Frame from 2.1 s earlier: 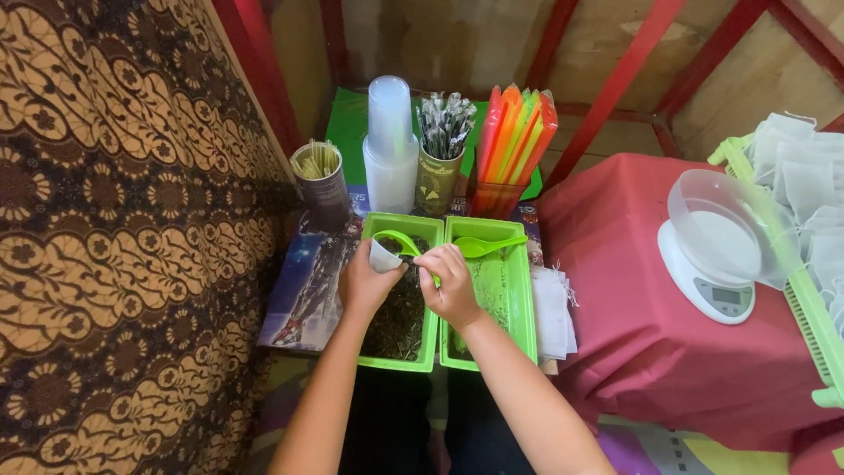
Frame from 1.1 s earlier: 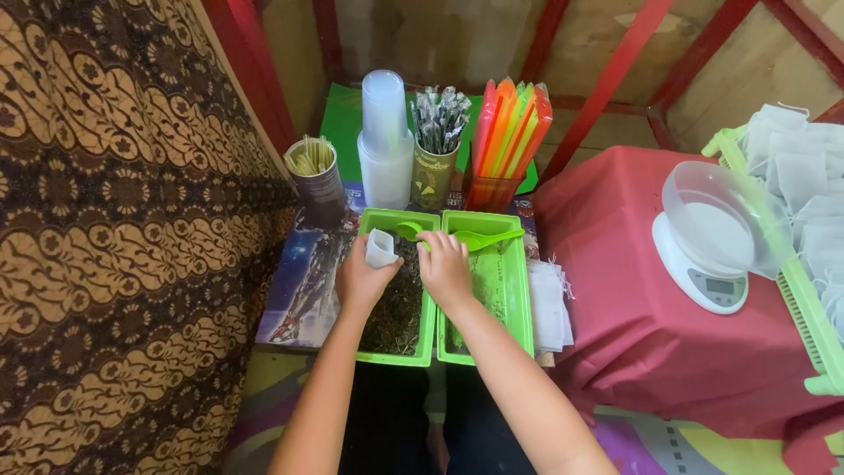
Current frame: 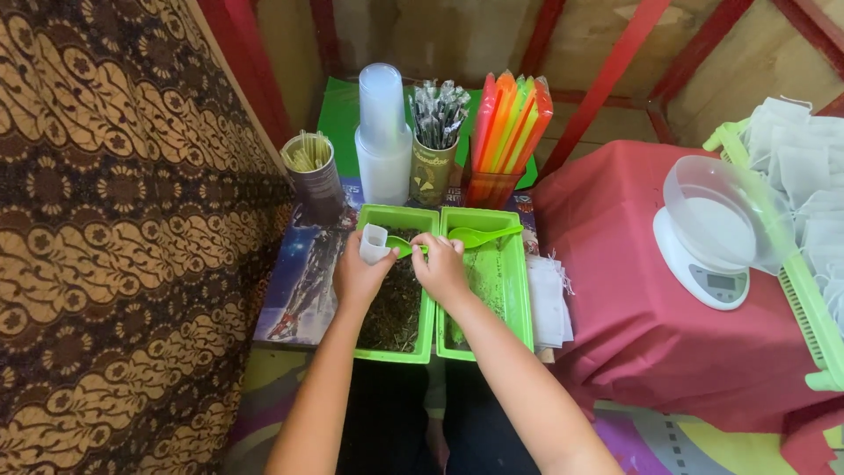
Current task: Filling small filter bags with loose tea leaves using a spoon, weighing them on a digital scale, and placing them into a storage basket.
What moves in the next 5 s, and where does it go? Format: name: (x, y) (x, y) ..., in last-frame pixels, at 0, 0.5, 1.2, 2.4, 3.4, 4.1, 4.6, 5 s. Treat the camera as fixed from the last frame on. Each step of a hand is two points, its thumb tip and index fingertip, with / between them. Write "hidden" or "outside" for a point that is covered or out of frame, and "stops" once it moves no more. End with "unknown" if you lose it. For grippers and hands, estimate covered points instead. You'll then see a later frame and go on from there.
green plastic spoon: (406, 247) (408, 248) (427, 233) (436, 214) (408, 247) (403, 246) (416, 235) (415, 217)
left hand: (402, 251)/(371, 235) (398, 248)/(367, 232) (395, 252)/(363, 233) (390, 256)/(362, 236) (395, 254)/(369, 235) (394, 253)/(365, 234) (387, 248)/(350, 229) (390, 256)/(359, 231)
right hand: (415, 249)/(411, 246) (420, 242)/(416, 244) (439, 231)/(428, 234) (403, 267)/(396, 253) (415, 247)/(415, 249) (412, 249)/(408, 250) (440, 235)/(430, 238) (451, 229)/(440, 227)

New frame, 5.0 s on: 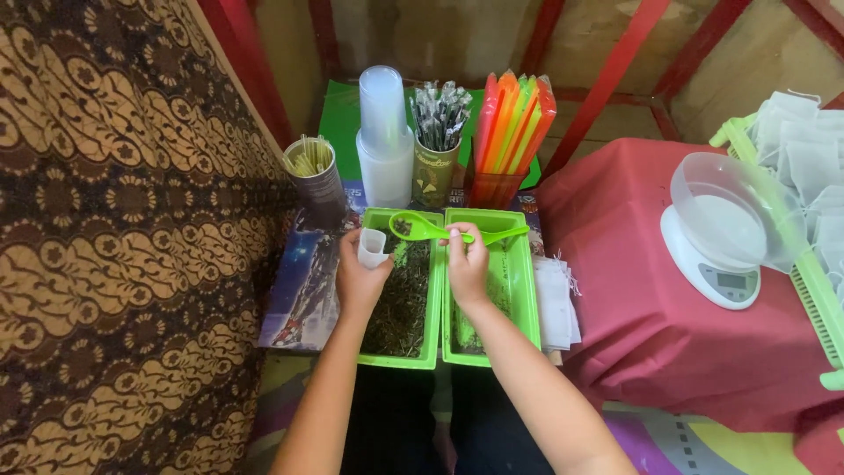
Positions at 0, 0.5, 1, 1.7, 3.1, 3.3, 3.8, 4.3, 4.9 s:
green plastic spoon: (425, 230) (400, 238) (403, 238) (345, 302) (387, 449) (387, 449) (387, 449) (356, 359) (342, 318)
white filter bag: (372, 248) (376, 253) (362, 249) (347, 274) (383, 294) (381, 297) (381, 315) (367, 323) (337, 317)
left hand: (394, 260)/(362, 235) (400, 260)/(369, 235) (390, 254)/(355, 235) (378, 278)/(343, 259) (384, 308)/(377, 293) (377, 307)/(371, 295) (391, 320)/(381, 315) (396, 341)/(364, 289) (369, 330)/(332, 286)
right hand: (455, 232)/(444, 231) (423, 258)/(415, 251) (432, 243)/(423, 235) (402, 268)/(393, 257) (401, 304)/(397, 307) (401, 307)/(398, 296) (395, 312)/(401, 322) (375, 325)/(375, 311) (410, 299)/(414, 291)

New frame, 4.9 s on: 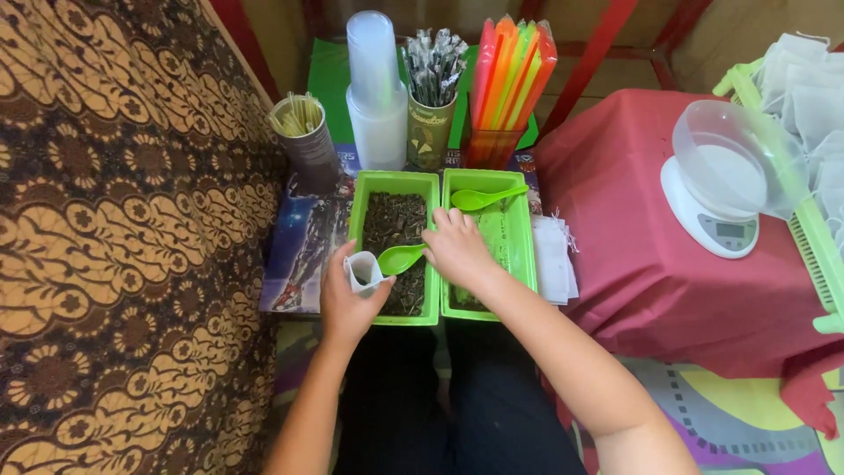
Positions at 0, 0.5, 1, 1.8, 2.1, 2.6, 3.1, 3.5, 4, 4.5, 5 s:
green plastic spoon: (406, 256) (432, 264) (448, 282) (466, 264) (468, 249) (470, 244) (439, 271) (428, 277) (453, 269) (446, 259) (440, 270)
white filter bag: (363, 272) (362, 271) (372, 269) (370, 267) (388, 264) (379, 260) (365, 260) (369, 262) (372, 262) (395, 267) (371, 257)
left hand: (395, 282)/(354, 242) (395, 281)/(352, 245) (406, 277)/(362, 242) (409, 276)/(362, 239) (418, 278)/(382, 234) (420, 274)/(381, 231) (402, 262)/(365, 231) (408, 269)/(370, 234) (410, 271)/(371, 234) (430, 281)/(398, 233) (411, 269)/(361, 225)
right hand: (428, 252)/(431, 244) (443, 260)/(436, 251) (436, 284)/(431, 278) (477, 255)/(469, 252) (472, 243)/(463, 236) (468, 263)/(459, 252) (435, 285)/(428, 275) (426, 287)/(422, 280) (478, 267)/(463, 264) (459, 279)/(451, 266) (453, 279)/(445, 267)

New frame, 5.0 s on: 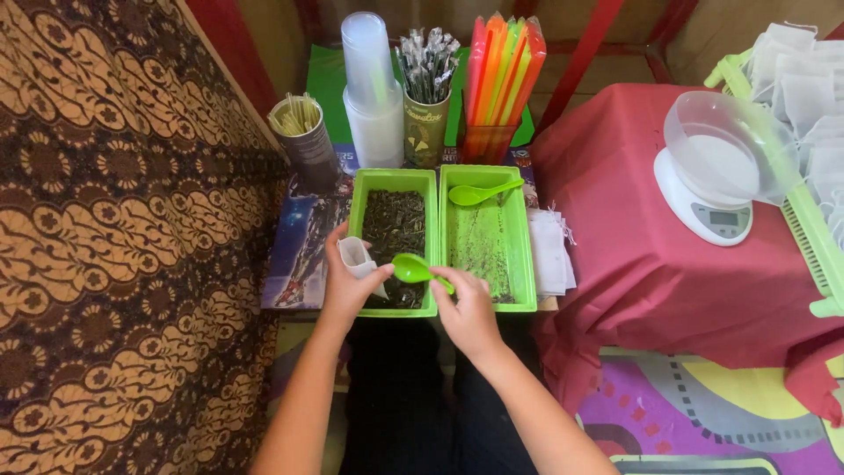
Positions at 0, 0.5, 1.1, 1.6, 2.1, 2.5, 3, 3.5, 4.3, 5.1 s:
white filter bag: (357, 259) (382, 257) (408, 245) (430, 289) (456, 301) (756, 169) (770, 142) (770, 142) (747, 143) (737, 142)
left hand: (394, 271)/(346, 228) (407, 264)/(366, 220) (430, 287)/(413, 249) (439, 302)/(437, 288) (459, 315)/(451, 285) (460, 331)/(448, 297) (461, 336)/(447, 297) (461, 331)/(446, 299) (618, 292)/(591, 242) (583, 270)/(558, 225)
right hand: (433, 281)/(427, 269) (400, 298)/(417, 264) (422, 279)/(425, 267) (447, 316)/(451, 300) (474, 326)/(472, 316) (752, 202)/(802, 179) (722, 277)/(754, 256) (526, 412)/(520, 396) (779, 150)/(793, 151) (781, 144)/(780, 149)

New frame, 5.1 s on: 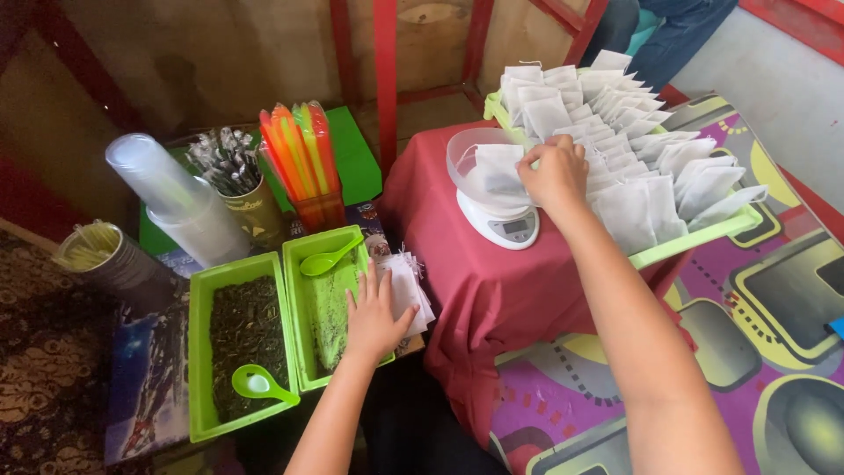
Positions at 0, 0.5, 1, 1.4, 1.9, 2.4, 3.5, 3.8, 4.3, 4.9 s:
white filter bag: (498, 168) (500, 165) (546, 112) (611, 82) (556, 111) (546, 122) (542, 128) stops
white filter bag: hidden hidden hidden hidden hidden hidden hidden (388, 279) (380, 305) (254, 330)
left hand: (418, 307)/(389, 272) (400, 312)/(383, 269) (397, 312)/(383, 268) (397, 310)/(381, 264) (397, 310)/(382, 263) (395, 310)/(382, 268) (378, 369)/(336, 329) (375, 368)/(331, 333) (351, 366)/(342, 334) (261, 339)/(261, 330)
right hand: (524, 163)/(526, 166) (513, 176)/(524, 178) (550, 136)/(554, 130) (617, 104)/(635, 87) (580, 119)/(579, 102) (576, 134)/(559, 132) (391, 314)/(385, 285) (397, 324)/(376, 297) (390, 318)/(386, 294) (263, 329)/(244, 309)

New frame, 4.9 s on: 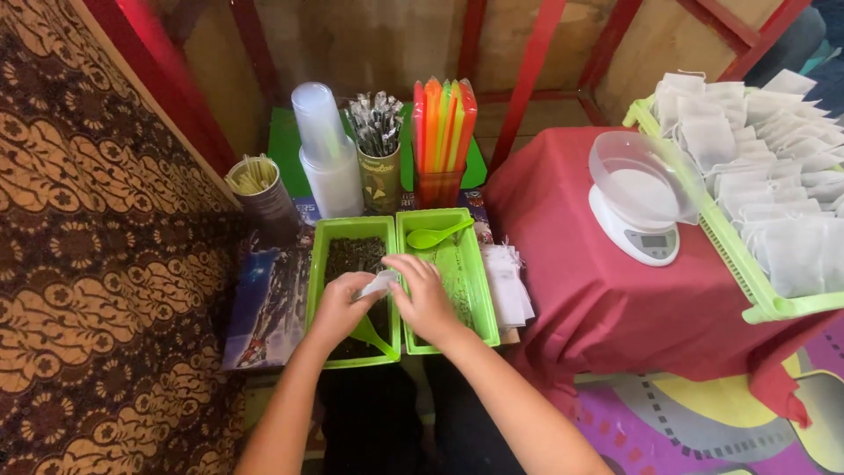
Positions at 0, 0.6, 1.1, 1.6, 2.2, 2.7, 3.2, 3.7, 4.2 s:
green plastic spoon: (371, 335) (371, 335) (371, 335) (371, 335) (370, 314) (376, 236) (378, 243) (373, 252) (374, 260)
white filter bag: (378, 284) (363, 273) (366, 268) (340, 274) stops
left hand: (384, 294)/(384, 286) (361, 276)/(365, 270) (350, 281)/(343, 249) (369, 280)/(340, 260) (357, 268)/(332, 255) stops
right hand: (392, 285)/(380, 261) (379, 268)/(377, 265) (388, 263)/(389, 265) (374, 291)/(370, 293) (390, 320)/(397, 319) (386, 239)/(385, 234) (386, 250)/(380, 247) (386, 254)/(382, 254) (384, 258)/(381, 257)

